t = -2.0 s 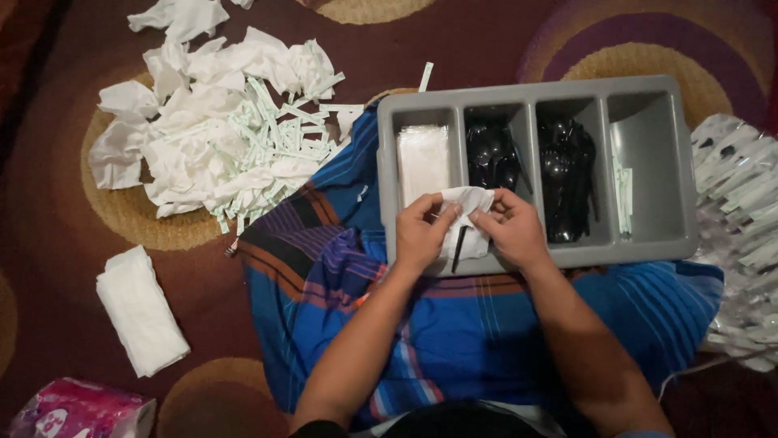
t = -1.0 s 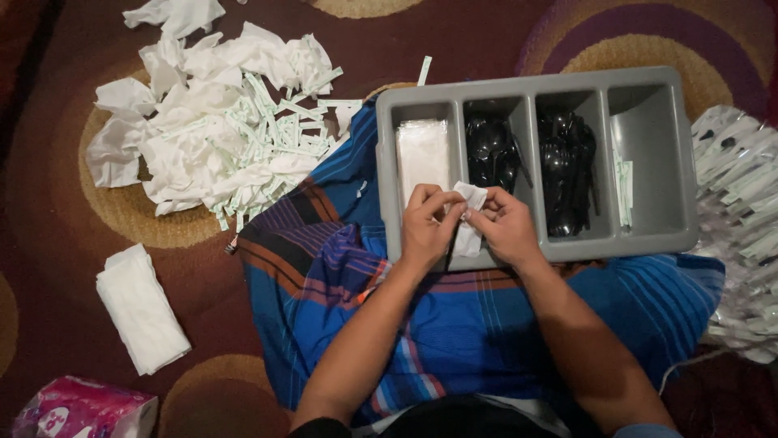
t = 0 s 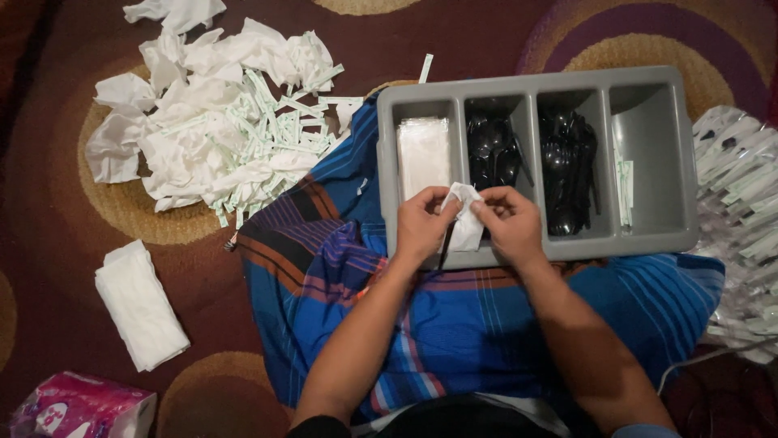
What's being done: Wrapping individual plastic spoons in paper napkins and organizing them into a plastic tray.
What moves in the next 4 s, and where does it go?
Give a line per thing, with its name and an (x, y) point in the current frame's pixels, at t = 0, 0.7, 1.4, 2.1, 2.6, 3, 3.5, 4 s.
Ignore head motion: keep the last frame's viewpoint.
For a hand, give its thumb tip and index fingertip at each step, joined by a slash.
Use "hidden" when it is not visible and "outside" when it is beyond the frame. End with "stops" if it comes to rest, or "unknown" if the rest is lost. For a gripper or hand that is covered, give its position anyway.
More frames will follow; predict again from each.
black plastic spoon with white napkin wrap: (462, 219) (460, 219) (453, 222) (464, 230) (478, 216) (467, 231) (469, 223) (478, 215)
left hand: (462, 205)/(455, 197) (466, 203)/(454, 190) (453, 197)/(446, 191) (466, 202)/(465, 199) (470, 210)/(464, 191) (472, 211)/(477, 201) (475, 214)/(478, 205) (467, 211)/(463, 188)
right hand: (473, 207)/(478, 196) (473, 210)/(461, 196) (462, 235)/(452, 227) (474, 213)/(476, 200) (492, 203)/(495, 191) (479, 215)/(476, 203) (479, 203)/(482, 197) (494, 192)/(498, 189)

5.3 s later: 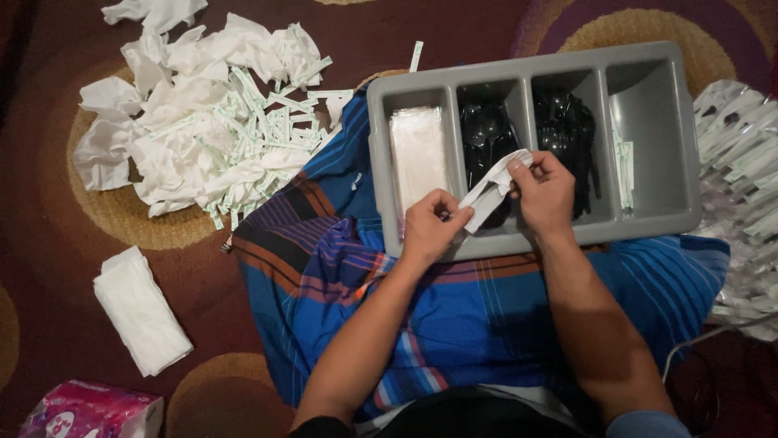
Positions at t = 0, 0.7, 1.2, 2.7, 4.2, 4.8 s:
black plastic spoon with white napkin wrap: (492, 190) (496, 186) (495, 186) (500, 180) (500, 179) (505, 175)
left hand: (471, 213)/(456, 217) (465, 199)/(464, 199) (470, 205)/(460, 195) (474, 208)/(444, 180) (468, 197)/(463, 199) (460, 192)/(453, 184)
right hand: (511, 165)/(515, 163) (518, 158)/(520, 159) stops

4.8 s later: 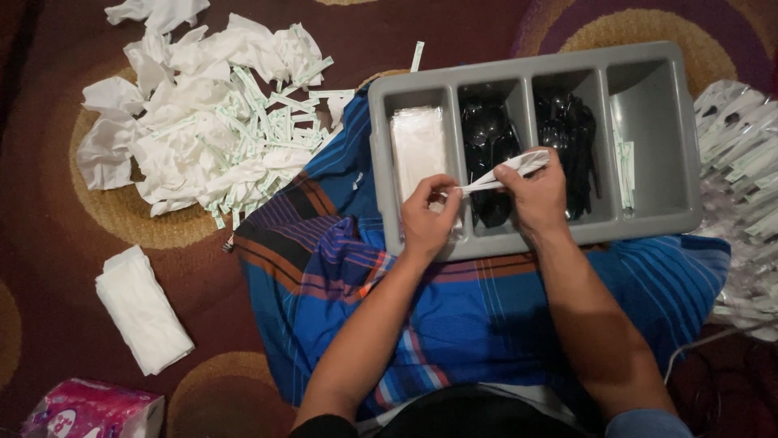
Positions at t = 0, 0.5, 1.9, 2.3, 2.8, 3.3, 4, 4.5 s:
black plastic spoon with white napkin wrap: (504, 174) (501, 178) (481, 149) (406, 116) (417, 125) (430, 136) (461, 142) (483, 155)
green and white toothpick packet: hidden hidden hidden hidden hidden hidden (521, 201) (468, 196)
left hand: (459, 191)/(452, 184) (457, 197)/(459, 191) (455, 196)/(457, 198) (408, 173)/(411, 171) (416, 181)/(417, 180) (423, 182)/(424, 183) (445, 193)/(444, 190) (461, 200)/(461, 196)
right hand: (496, 168)/(525, 157) (493, 177)/(524, 158) (527, 161)/(514, 142) (575, 160)/(580, 147) (629, 175)/(636, 168) (628, 166)/(631, 166) (524, 185)/(527, 180) (473, 188)/(503, 170)

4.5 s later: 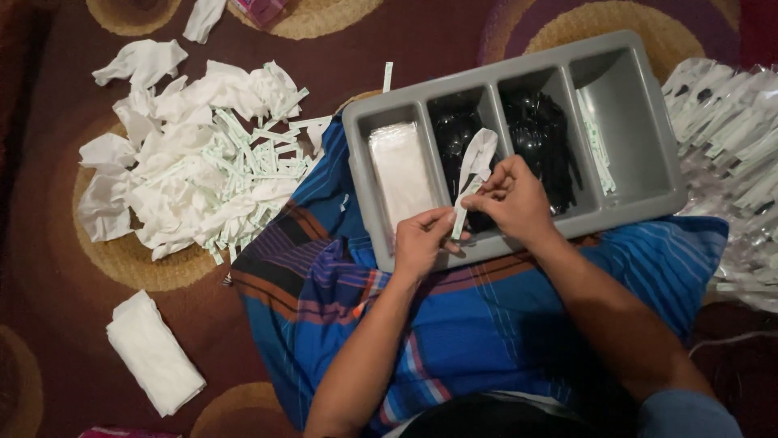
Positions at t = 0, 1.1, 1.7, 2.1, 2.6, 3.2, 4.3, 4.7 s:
black plastic spoon with white napkin wrap: (474, 168) (486, 172) (470, 156) (473, 156) (465, 155) (470, 153) (454, 187) (448, 174)
green and white toothpick packet: (463, 209) (474, 201) (465, 186) (467, 190) (462, 187) (465, 188) (454, 219) (452, 206)
clear plastic sleeve: hidden hidden hidden hidden hidden (402, 192) (412, 218) (412, 208)
left hand: (456, 214)/(456, 209) (465, 221)/(466, 214) (458, 210)/(459, 202) (433, 218)/(427, 211) (283, 188)/(274, 181) (398, 193)/(398, 189) (403, 204)/(400, 186) (410, 203)/(401, 187)
right hand: (467, 201)/(495, 181) (470, 197)/(504, 169) (461, 198)/(462, 197) (461, 194)/(466, 194) (459, 195)/(464, 195) (458, 192)/(463, 193) (449, 232)/(454, 225) (449, 219)/(454, 214)

